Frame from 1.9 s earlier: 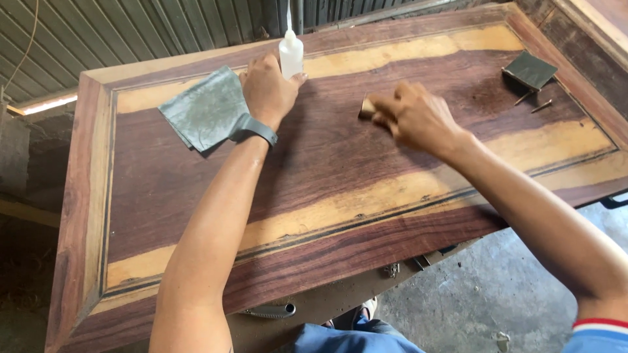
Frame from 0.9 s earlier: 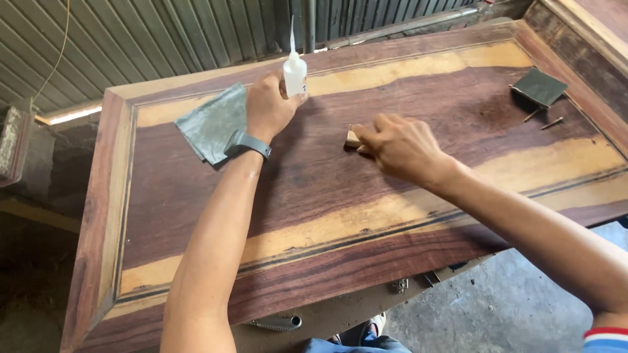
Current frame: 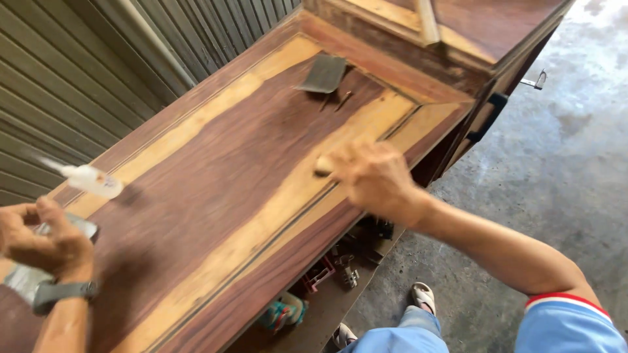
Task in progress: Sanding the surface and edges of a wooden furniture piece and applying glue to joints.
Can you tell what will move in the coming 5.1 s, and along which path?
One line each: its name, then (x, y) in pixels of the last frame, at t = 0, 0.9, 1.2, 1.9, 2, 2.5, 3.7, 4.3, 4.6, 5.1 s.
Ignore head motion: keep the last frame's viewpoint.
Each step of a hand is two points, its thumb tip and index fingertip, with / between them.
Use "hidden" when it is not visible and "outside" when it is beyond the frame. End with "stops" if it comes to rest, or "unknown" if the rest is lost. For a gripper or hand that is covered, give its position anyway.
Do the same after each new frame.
small wooden sanding block: (325, 166) outside outside outside outside outside outside outside outside outside
dark folded sandpaper square: (323, 74) (320, 67) (319, 70) (370, 80) (365, 77) (319, 40) (323, 33) (379, 32) (380, 12) (412, 49)
left hand: (48, 195)/(45, 208) (323, 97)/(319, 66) (343, 78)/(299, 62) (367, 97)/(367, 98) (362, 91)/(373, 82) (310, 55)/(318, 56) (319, 43)/(322, 45) (375, 20)/(375, 16) (390, 32)/(399, 37) (413, 48)/(423, 62)
right hand: (343, 171)/(324, 160) outside outside outside outside outside outside outside outside outside

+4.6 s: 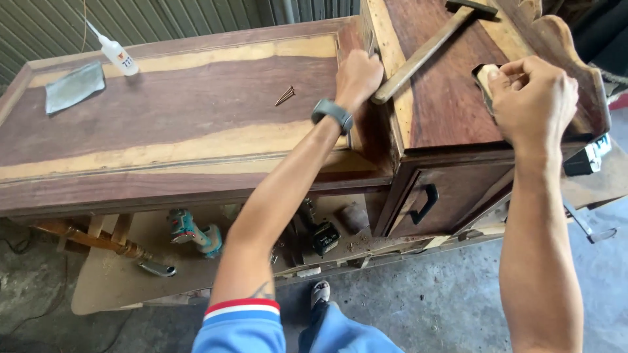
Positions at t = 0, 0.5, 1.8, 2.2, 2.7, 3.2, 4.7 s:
dark folded sandpaper square: (373, 49) (374, 97) (305, 273) (290, 269) hidden hidden hidden
left hand: (374, 72)/(373, 80) (375, 97)/(367, 113) (300, 275)/(301, 269) (268, 280)/(272, 276) (71, 169)/(73, 150) (74, 241)/(77, 225) outside

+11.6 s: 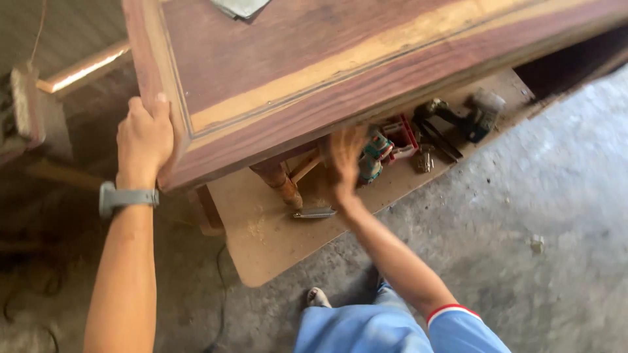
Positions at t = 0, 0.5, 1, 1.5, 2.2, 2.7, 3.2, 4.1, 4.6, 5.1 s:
dark folded sandpaper square: hidden hidden hidden (271, 169) (286, 254) (261, 174) (269, 179) (282, 188) (243, 174) (174, 199)
left hand: (158, 93)/(152, 109) (169, 88)/(153, 88) (153, 80)/(144, 80) (157, 75)/(143, 73) (247, 228)/(271, 217) (274, 175)/(256, 157) (254, 159)/(264, 159) (273, 175)/(263, 171) (287, 150)/(287, 163) (194, 204)/(160, 199)
right hand: (376, 136)/(373, 119) (326, 149)/(340, 131) (300, 162)/(299, 148) (273, 181)/(250, 176) (293, 231)/(299, 238) unknown

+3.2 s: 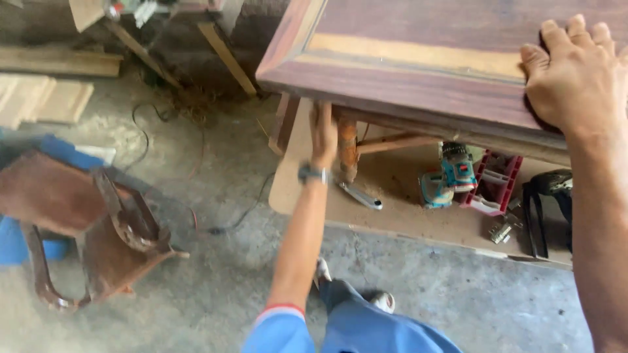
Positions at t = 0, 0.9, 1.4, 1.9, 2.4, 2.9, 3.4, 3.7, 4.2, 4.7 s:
dark folded sandpaper square: (326, 126) (331, 141) (308, 106) (246, 86) (252, 89) (323, 98) (268, 75) (374, 153) (346, 193) (306, 253)
left hand: (325, 101)/(335, 109) (330, 124)/(328, 119) (354, 111)/(349, 125) (255, 98)/(239, 80) (279, 99)/(252, 85) (322, 95)/(293, 79) (295, 90)/(261, 77) (368, 162)/(375, 140) (332, 178)/(328, 172) (265, 95)/(272, 51)
right hand: (527, 44)/(550, 21) (527, 39)/(549, 14) (523, 48)/(537, 27) (521, 44)/(535, 22) (545, 112)/(548, 97) (556, 151)/(555, 74) (564, 131)/(558, 75) unknown

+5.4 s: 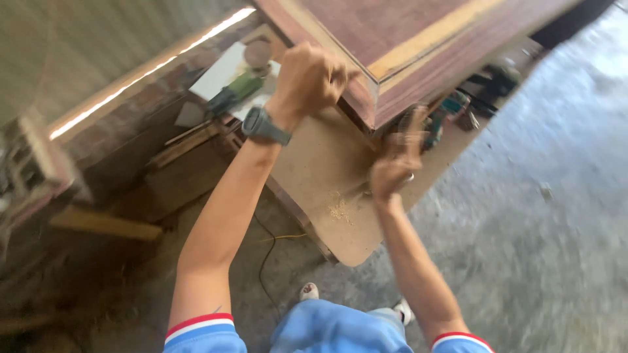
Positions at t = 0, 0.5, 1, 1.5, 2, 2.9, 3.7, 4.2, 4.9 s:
dark folded sandpaper square: (412, 132) (369, 145) (441, 95) (400, 121) (437, 109) hidden hidden (375, 134) (320, 186)
left hand: (363, 75)/(341, 88) (368, 40)/(363, 16) (368, 40)/(366, 10) (381, 38)/(381, 10) (381, 36)/(382, 4) (383, 31)/(383, 6) (381, 30)/(379, 6) (377, 24)/(373, 6) (324, 183)/(320, 159)
right hand: (404, 141)/(419, 120) (371, 140)/(393, 115) (418, 105)/(436, 85) (388, 134)/(411, 107) (408, 102)/(438, 83) (491, 45)/(514, 29) (469, 67)/(480, 45) (378, 162)/(394, 132) (370, 163)/(368, 168)

